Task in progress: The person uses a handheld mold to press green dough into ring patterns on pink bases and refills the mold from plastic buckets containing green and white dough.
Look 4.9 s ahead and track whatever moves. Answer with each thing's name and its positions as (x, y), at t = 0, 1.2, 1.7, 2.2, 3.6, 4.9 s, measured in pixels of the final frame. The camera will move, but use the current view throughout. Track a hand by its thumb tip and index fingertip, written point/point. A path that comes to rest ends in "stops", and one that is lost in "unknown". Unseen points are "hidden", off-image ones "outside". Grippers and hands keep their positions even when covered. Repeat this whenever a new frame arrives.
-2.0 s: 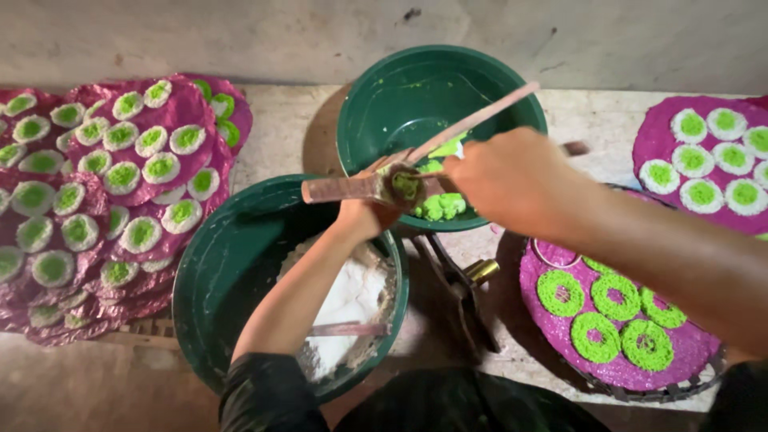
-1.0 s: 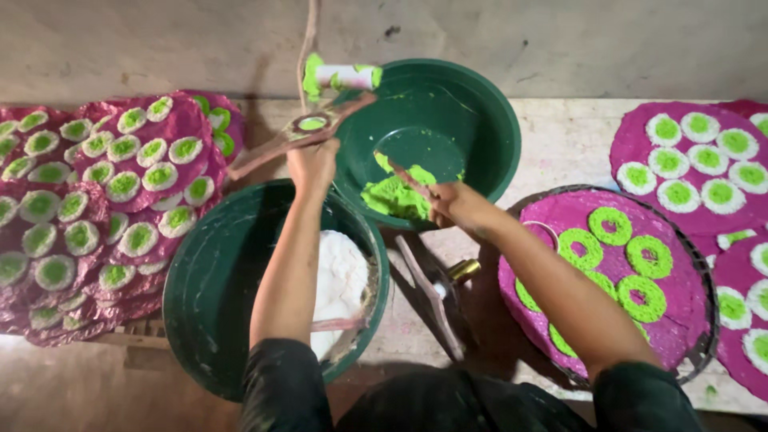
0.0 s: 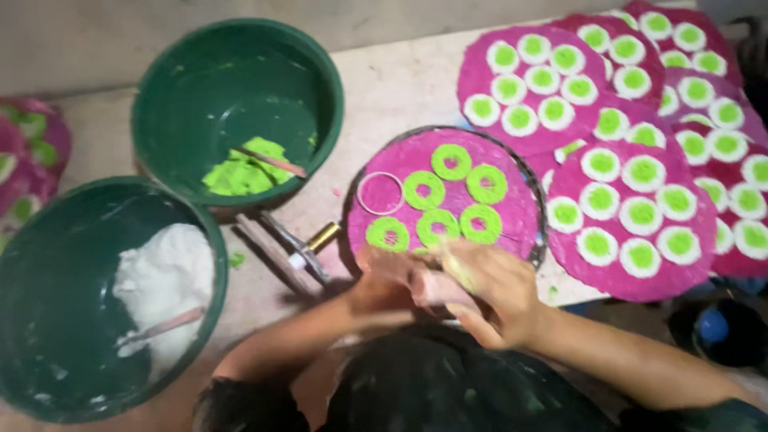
wooden press with brass barrel for green dough: (426, 282) (457, 232) (428, 232) (417, 227) (464, 214) (556, 212)
left hand: (443, 308)/(449, 280) (357, 240)/(343, 214) (317, 200)/(331, 188) (305, 201)/(322, 194) (365, 200)/(384, 184) (362, 221)/(356, 202)
right hand: (452, 314)/(446, 262) (508, 265)/(489, 268) (497, 222)/(525, 258) (462, 218)/(479, 245) (503, 212)/(512, 236) (607, 245)/(545, 243)

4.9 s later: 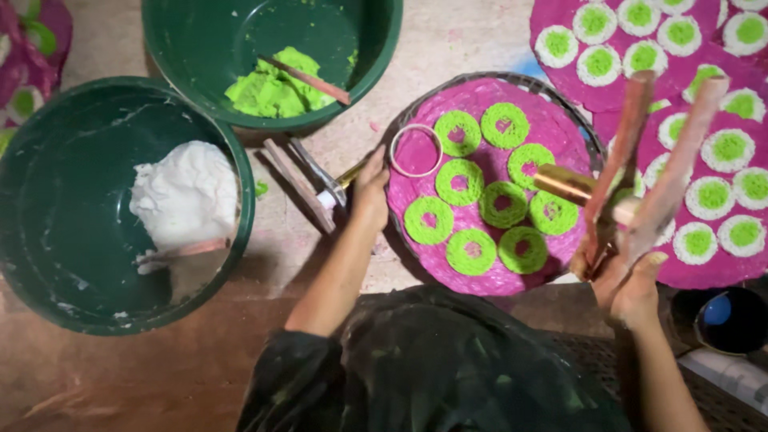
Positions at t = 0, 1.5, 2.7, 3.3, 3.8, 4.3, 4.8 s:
wooden press with brass barrel for green dough: (618, 202) (416, 191) (431, 172) (514, 4) (416, 6) (410, 19) (410, 19)
wooden press with brass barrel for white dough: (318, 192) (318, 192) (318, 192) (318, 192) (318, 192) (320, 199) (320, 234)
thin pale ring mold: (415, 150) (415, 150) (415, 150) (379, 199) (290, 254) (299, 253) (299, 253)
left hand: (389, 171)/(385, 147) (296, 152)/(329, 160) (336, 153)/(362, 149) (384, 236)/(340, 181) (311, 269)/(262, 231) (299, 168)/(292, 159) (297, 250)/(239, 207)
right hand: (672, 255)/(593, 232) (461, 184)/(493, 214) (487, 168)/(516, 178) (526, 35)/(519, 59) (403, 46)/(435, 27) (394, 154)/(395, 136) (352, 277)/(354, 210)

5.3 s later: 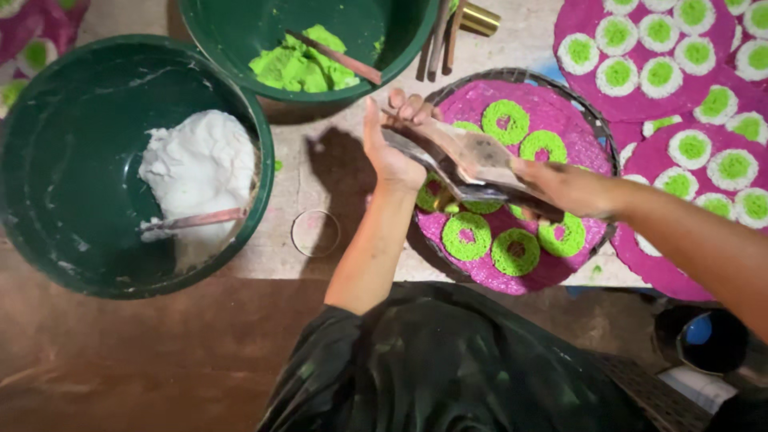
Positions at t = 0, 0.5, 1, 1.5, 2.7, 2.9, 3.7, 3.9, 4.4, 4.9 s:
wooden press with brass barrel for white dough: (474, 166) (446, 156) (504, 154) (508, 152) (529, 86) (538, 85) (537, 88) (554, 80) (492, 131) outside
left hand: (364, 98)/(394, 106) (348, 100)/(372, 113) (408, 78)/(433, 94) (425, 80)/(446, 97) outside/(470, 12) outside/(476, 18) (467, 60)/(471, 79) (468, 66)/(470, 80) (440, 171)/(431, 109) outside/(135, 431)
right hand: (512, 168)/(519, 210) (481, 166)/(492, 186) (548, 166)/(548, 196) (537, 166)/(536, 178) (565, 110)/(561, 144) (560, 104)/(562, 120) (565, 112)/(555, 133) (574, 110)/(562, 126) (536, 152)/(521, 170) outside/(231, 372)

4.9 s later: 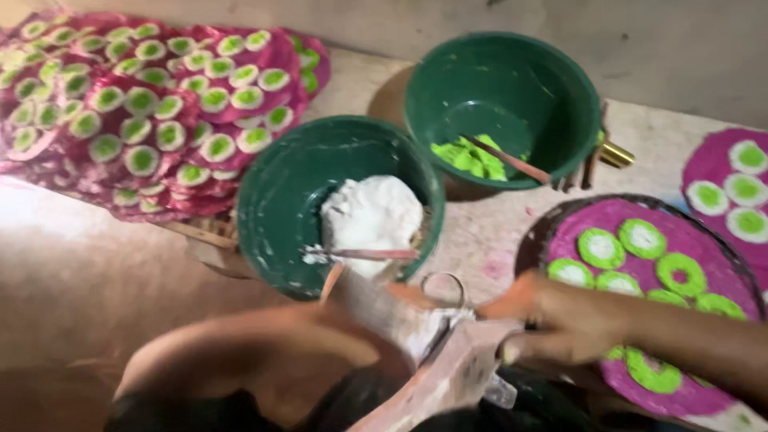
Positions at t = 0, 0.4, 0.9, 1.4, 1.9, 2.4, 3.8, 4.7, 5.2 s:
wooden press with brass barrel for white dough: (438, 342) (297, 273) (264, 181) (264, 197) (248, 212) (249, 219) (273, 188) (294, 186) (253, 150)
wooden spatula with white dough: (362, 254) (362, 254) (362, 254) (362, 254) (362, 254) (339, 228) (398, 174) (375, 178) (349, 207)
left hand: (381, 364)/(404, 367) (257, 291)/(286, 278) (279, 204)/(287, 187) (286, 211)/(281, 200) (275, 225)/(255, 208) (279, 226)/(269, 214) (292, 195)/(266, 161) (298, 195)/(289, 163) (273, 159)/(242, 126)
right hand: (502, 363)/(496, 341) (423, 287)/(420, 267) (303, 192)/(298, 166) (408, 175)/(401, 166) (462, 128)/(437, 118) (343, 226)/(343, 216) (400, 173)/(385, 164) (337, 188)/(329, 179) (342, 208)/(327, 186)

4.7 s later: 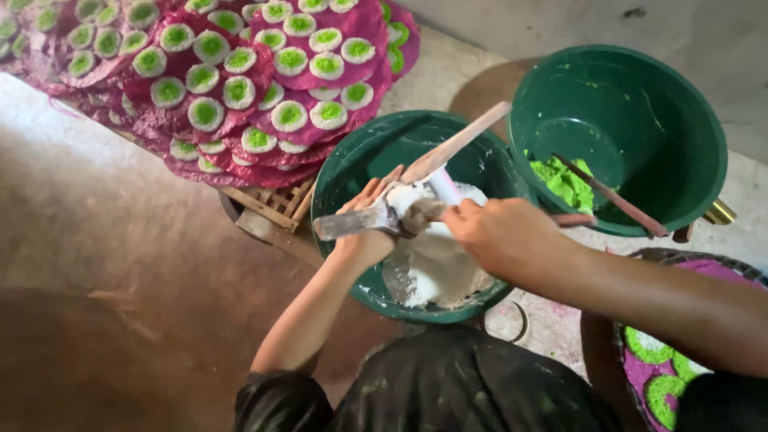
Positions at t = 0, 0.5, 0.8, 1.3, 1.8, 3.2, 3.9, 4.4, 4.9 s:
wooden press with brass barrel for white dough: (406, 204) (377, 159) (395, 160) (407, 204) (375, 212) (375, 164) (378, 185) (374, 125) (533, 311)
wooden spatula with white dough: (504, 217) (451, 233) (469, 212) (528, 184) (561, 212) (462, 242) (525, 153) (479, 182) (452, 236)
left hand: (408, 215)/(406, 177) (394, 172)/(374, 131) (407, 173)/(384, 131) (423, 210)/(407, 156) (397, 217)/(393, 179) (388, 180)/(369, 133) (372, 223)/(387, 186) (397, 165)/(393, 145) (502, 348)/(523, 308)
right hand: (476, 231)/(467, 217) (457, 242)/(444, 212) (472, 221)/(465, 194) (482, 210)/(470, 203) (517, 234)/(504, 222) (471, 247)/(461, 238) (545, 183)/(538, 158) (489, 219)/(478, 204) (668, 325)/(720, 226)

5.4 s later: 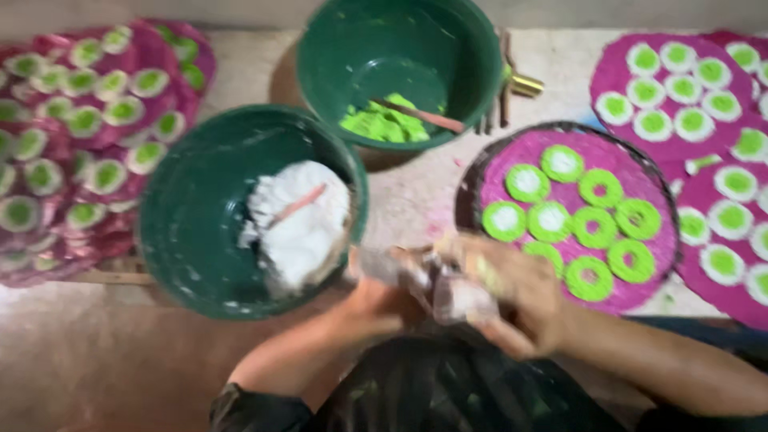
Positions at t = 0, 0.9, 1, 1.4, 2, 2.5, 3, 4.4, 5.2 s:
wooden press with brass barrel for white dough: (438, 286) (654, 240) (655, 236) (628, 233) (662, 239) (684, 252) (696, 223) (698, 232) (696, 191)
left hand: (449, 297)/(456, 266) (562, 186)/(580, 165) (563, 182)/(575, 164) (530, 166)/(548, 166) (583, 159)/(604, 160) (593, 165)/(620, 172) (631, 134)/(650, 144) (634, 147)/(650, 157) (634, 110)/(647, 119)
right hand: (472, 312)/(470, 256) (721, 260)/(685, 289) (717, 256)/(681, 289) (679, 255)/(661, 282) (726, 265)/(671, 291) (740, 283)/(698, 306) (755, 249)/(706, 271) (746, 263)/(734, 300) (743, 216)/(732, 253)

